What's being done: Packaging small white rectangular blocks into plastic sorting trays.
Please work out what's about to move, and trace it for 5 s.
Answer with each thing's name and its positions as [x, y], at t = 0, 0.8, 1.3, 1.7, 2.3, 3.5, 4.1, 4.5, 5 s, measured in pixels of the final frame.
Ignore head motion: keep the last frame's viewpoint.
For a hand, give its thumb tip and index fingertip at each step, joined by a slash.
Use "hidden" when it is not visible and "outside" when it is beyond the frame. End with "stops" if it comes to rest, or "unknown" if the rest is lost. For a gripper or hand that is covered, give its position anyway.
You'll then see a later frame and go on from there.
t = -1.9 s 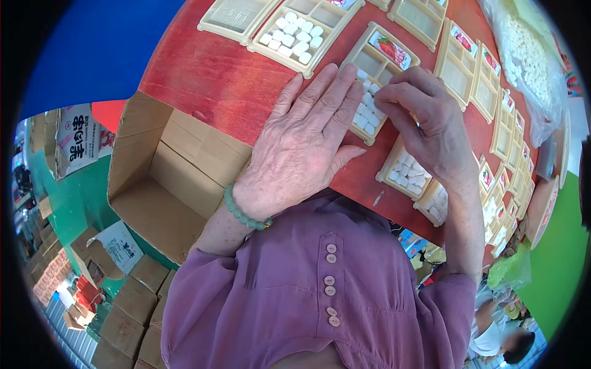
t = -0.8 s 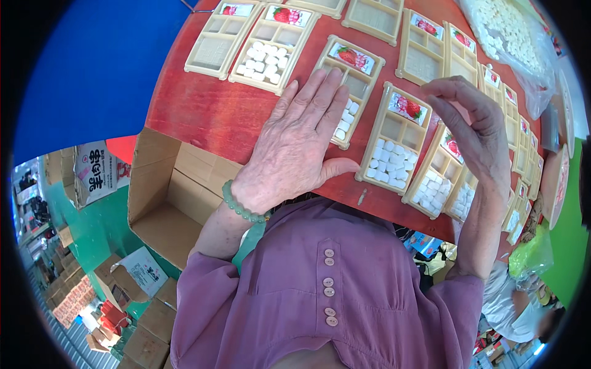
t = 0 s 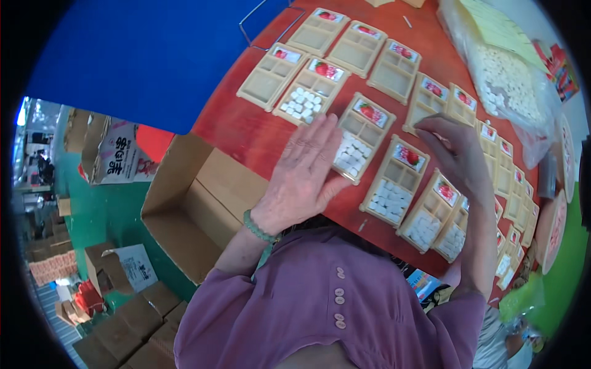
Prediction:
handful of small white blocks: hidden hidden hidden hidden [524, 102] [311, 66] [317, 71] [322, 65] [348, 58]
left hand: [344, 181]/[337, 131] [293, 149]/[281, 113] [287, 152]/[275, 120] [293, 148]/[279, 118] [302, 145]/[285, 114] [322, 128]/[282, 85] [317, 128]/[281, 85] [315, 128]/[282, 85] [313, 130]/[285, 89]
right hand: [420, 134]/[416, 127] [406, 86]/[405, 68] [483, 85]/[492, 96] [475, 74]/[484, 78] [527, 86]/[522, 90] [293, 60]/[298, 63] [311, 58]/[309, 62] [322, 49]/[319, 53] [352, 38]/[337, 45]

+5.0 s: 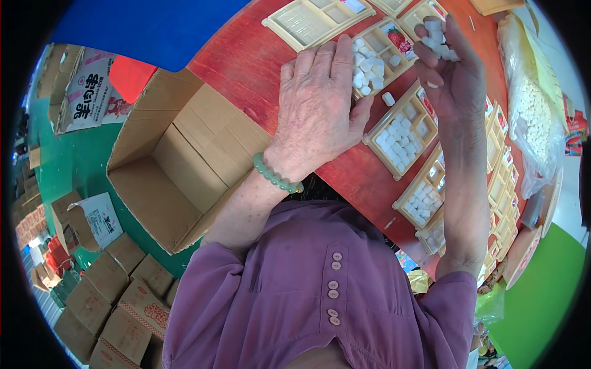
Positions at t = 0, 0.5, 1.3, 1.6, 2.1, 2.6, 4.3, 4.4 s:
handful of small white blocks: [436, 40] [428, 82] [382, 45] [371, 40] [395, 37] [388, 48] [402, 51] [404, 51]
left hand: [360, 99]/[346, 40] [357, 99]/[345, 40] [354, 99]/[341, 42] [356, 99]/[342, 39] [358, 99]/[345, 43] [359, 99]/[347, 45] [361, 101]/[364, 50] [361, 104]/[362, 52]
right hand: [452, 24]/[427, 19] [399, 77]/[396, 79] [358, 53]/[370, 46] [349, 49]/[359, 45] [366, 42]/[373, 40] [360, 52]/[372, 50] [388, 50]/[394, 42] [389, 50]/[396, 42]

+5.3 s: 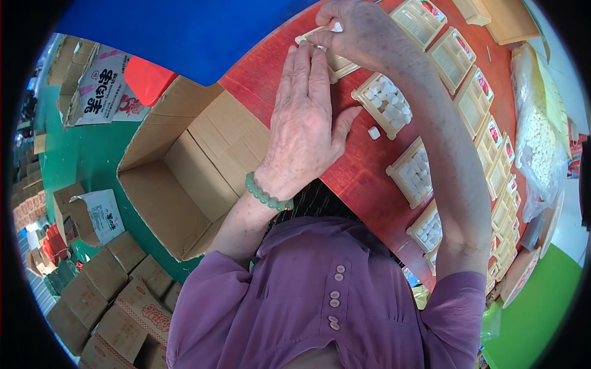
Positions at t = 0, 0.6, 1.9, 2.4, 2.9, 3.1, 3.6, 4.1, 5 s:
handful of small white blocks: [333, 29] [331, 45] stops
small white block: [374, 133] [374, 133] [392, 101] hidden hidden hidden hidden hidden hidden
left hand: [354, 107]/[322, 46] [337, 77]/[306, 28] [342, 96]/[338, 88] [343, 89]/[339, 84] [357, 75]/[349, 51] [383, 126]/[392, 86] [382, 140]/[391, 92] stops
right hand: [324, 30]/[334, 27] outside/[323, 13] [398, 107]/[400, 101] [383, 111]/[389, 106] [428, 116]/[426, 104] [418, 122]/[417, 110] [406, 123]/[410, 117] [408, 130]/[410, 127] [397, 118]/[399, 110]

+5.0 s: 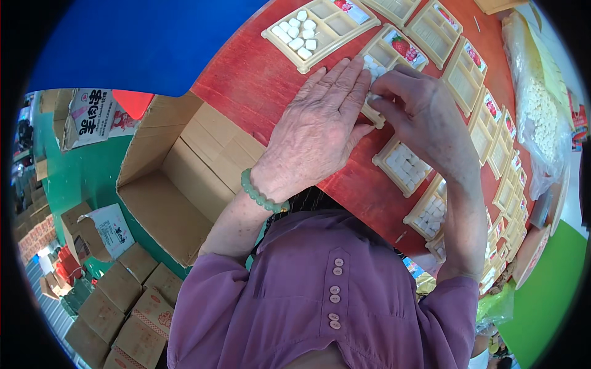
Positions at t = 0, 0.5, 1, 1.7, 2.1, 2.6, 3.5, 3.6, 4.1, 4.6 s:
right hand: [378, 100]/[380, 91] [389, 98]/[391, 91] [387, 100]/[386, 93] [397, 110]/[392, 101] [393, 88]/[391, 74] [397, 81]/[398, 79] [386, 83]/[387, 80] [386, 84]/[388, 79] [398, 96]/[396, 89] [401, 88]/[399, 81]

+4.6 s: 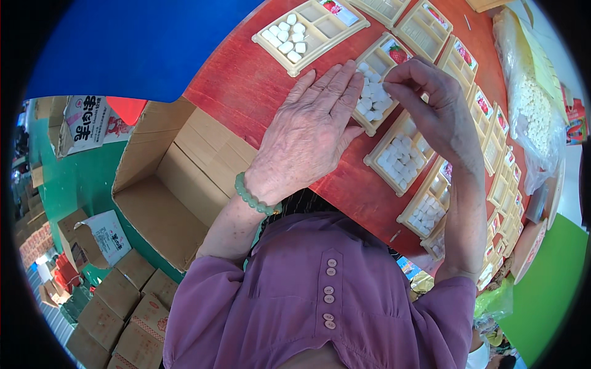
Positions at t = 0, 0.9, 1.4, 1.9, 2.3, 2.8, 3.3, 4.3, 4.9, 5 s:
right hand: [393, 89]/[391, 82] [380, 101]/[381, 98] [387, 104]/[387, 98] [378, 109]/[376, 100] [387, 105]/[385, 98] [373, 112]/[372, 101] [377, 100]/[377, 94] [400, 103]/[397, 99] [398, 116]/[393, 110] [397, 118]/[391, 110]

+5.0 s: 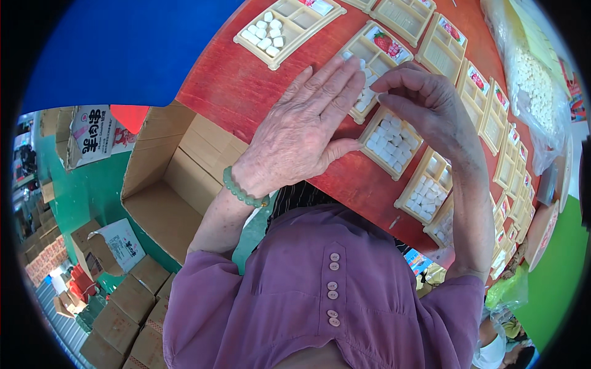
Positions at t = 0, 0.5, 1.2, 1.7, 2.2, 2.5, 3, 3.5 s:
left hand: [359, 149]/[360, 79] [358, 136]/[344, 67] unknown
right hand: [382, 99]/[375, 92] [364, 106]/[365, 98] [377, 95]/[376, 85] [365, 100]/[365, 93] [374, 85]/[374, 60] [346, 127]/[361, 60] [331, 141]/[342, 61] [339, 154]/[347, 73]

